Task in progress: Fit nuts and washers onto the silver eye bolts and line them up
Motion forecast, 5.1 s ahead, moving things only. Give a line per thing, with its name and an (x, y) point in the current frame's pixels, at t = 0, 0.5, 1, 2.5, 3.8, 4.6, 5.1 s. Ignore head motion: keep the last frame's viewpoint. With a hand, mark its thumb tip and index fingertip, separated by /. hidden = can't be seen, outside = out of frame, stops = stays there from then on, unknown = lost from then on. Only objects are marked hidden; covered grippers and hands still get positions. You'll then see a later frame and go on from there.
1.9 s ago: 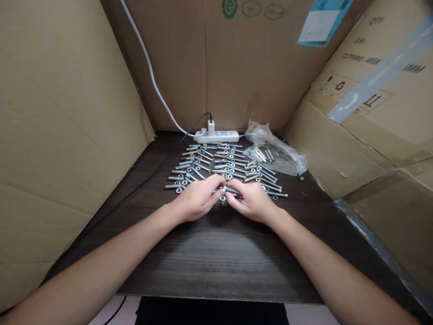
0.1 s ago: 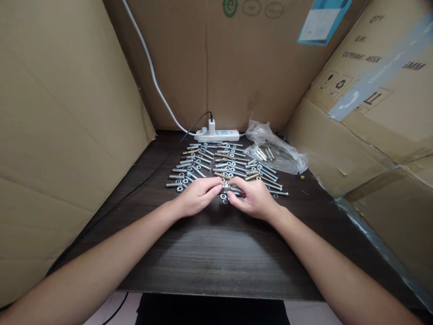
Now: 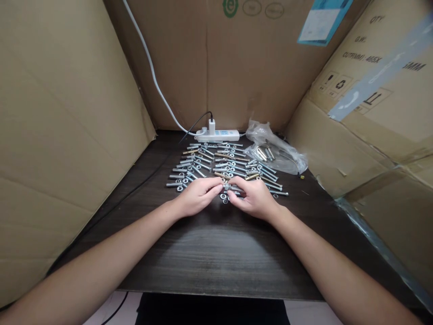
left hand: (224, 187)/(222, 197) (222, 186)/(231, 185) (224, 188)/(226, 191) (224, 187)/(225, 191) (223, 190)/(217, 201) (224, 188)/(220, 196) (224, 189)/(224, 190)

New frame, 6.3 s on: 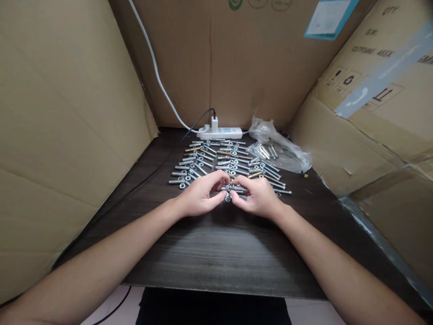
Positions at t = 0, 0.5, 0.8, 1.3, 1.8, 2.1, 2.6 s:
left hand: (225, 194)/(228, 188) (225, 189)/(228, 188) (226, 185)/(214, 197) (227, 189)/(225, 189) (227, 181)/(225, 194) stops
right hand: (232, 193)/(232, 187) (233, 194)/(232, 188) (234, 193)/(233, 188) (232, 193)/(232, 188) (231, 192)/(229, 185) (230, 192)/(224, 182) (229, 191)/(225, 183)

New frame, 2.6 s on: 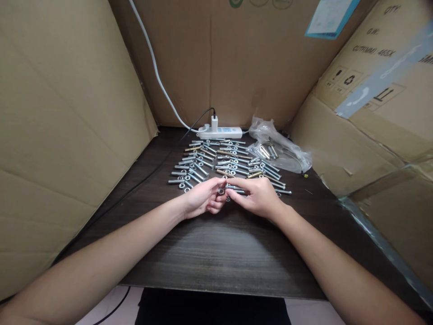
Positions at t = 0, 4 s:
long silver bolt: (239, 189) (361, 222)
silver bolt sleeve: (238, 189) (350, 217)
left hand: (226, 181)/(225, 194) (234, 196)/(222, 205)
right hand: (229, 191)/(225, 183) (335, 236)/(296, 225)

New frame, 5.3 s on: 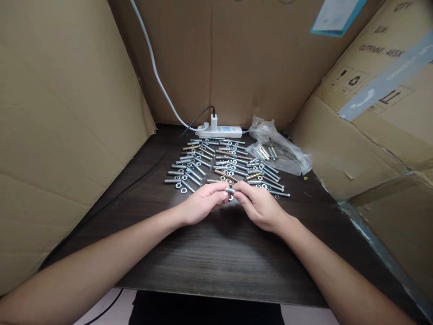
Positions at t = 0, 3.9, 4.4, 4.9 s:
silver bolt sleeve: (231, 191) (230, 190) (225, 192) (240, 200)
left hand: (231, 194)/(224, 203) (225, 184)/(217, 196) (221, 184)/(215, 193) (233, 200)/(231, 205)

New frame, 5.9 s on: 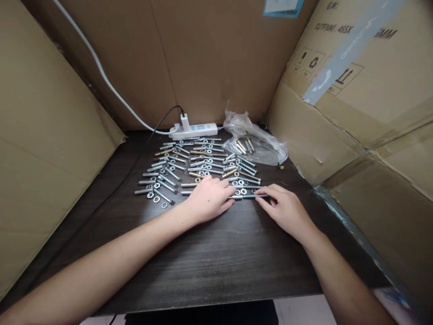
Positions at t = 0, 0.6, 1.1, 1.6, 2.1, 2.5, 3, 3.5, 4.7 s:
brass-colored sleeve bolt: (250, 144) (250, 144) (250, 144) (250, 144) (250, 144) (251, 145) (215, 175) (197, 184) (202, 190)
left hand: (234, 201)/(228, 198) (249, 213)/(244, 208) (250, 212)/(256, 209) (207, 193)/(213, 193) (187, 194)/(193, 198) (186, 196)/(193, 199) (185, 190)/(191, 178) (188, 190)/(195, 181) (191, 194)/(201, 191)
right hand: (259, 198)/(254, 196) (259, 194)/(255, 191) (266, 192)/(261, 191) (268, 192)/(263, 192) (257, 150)/(254, 151) (252, 148)/(254, 147) (215, 173)/(215, 171) (200, 193)/(196, 191) (199, 194)/(201, 203)

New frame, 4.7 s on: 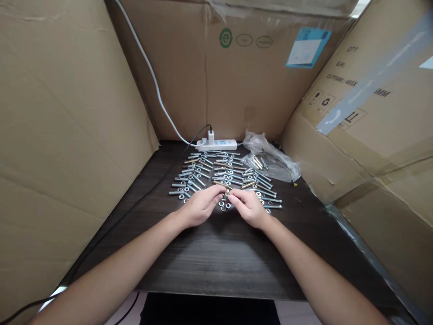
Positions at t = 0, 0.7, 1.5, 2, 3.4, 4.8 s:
left hand: (223, 197)/(229, 195) (221, 195)/(224, 190) (225, 196)/(221, 206) (224, 196)/(219, 207) (220, 196)/(226, 197) (224, 196)/(222, 204)

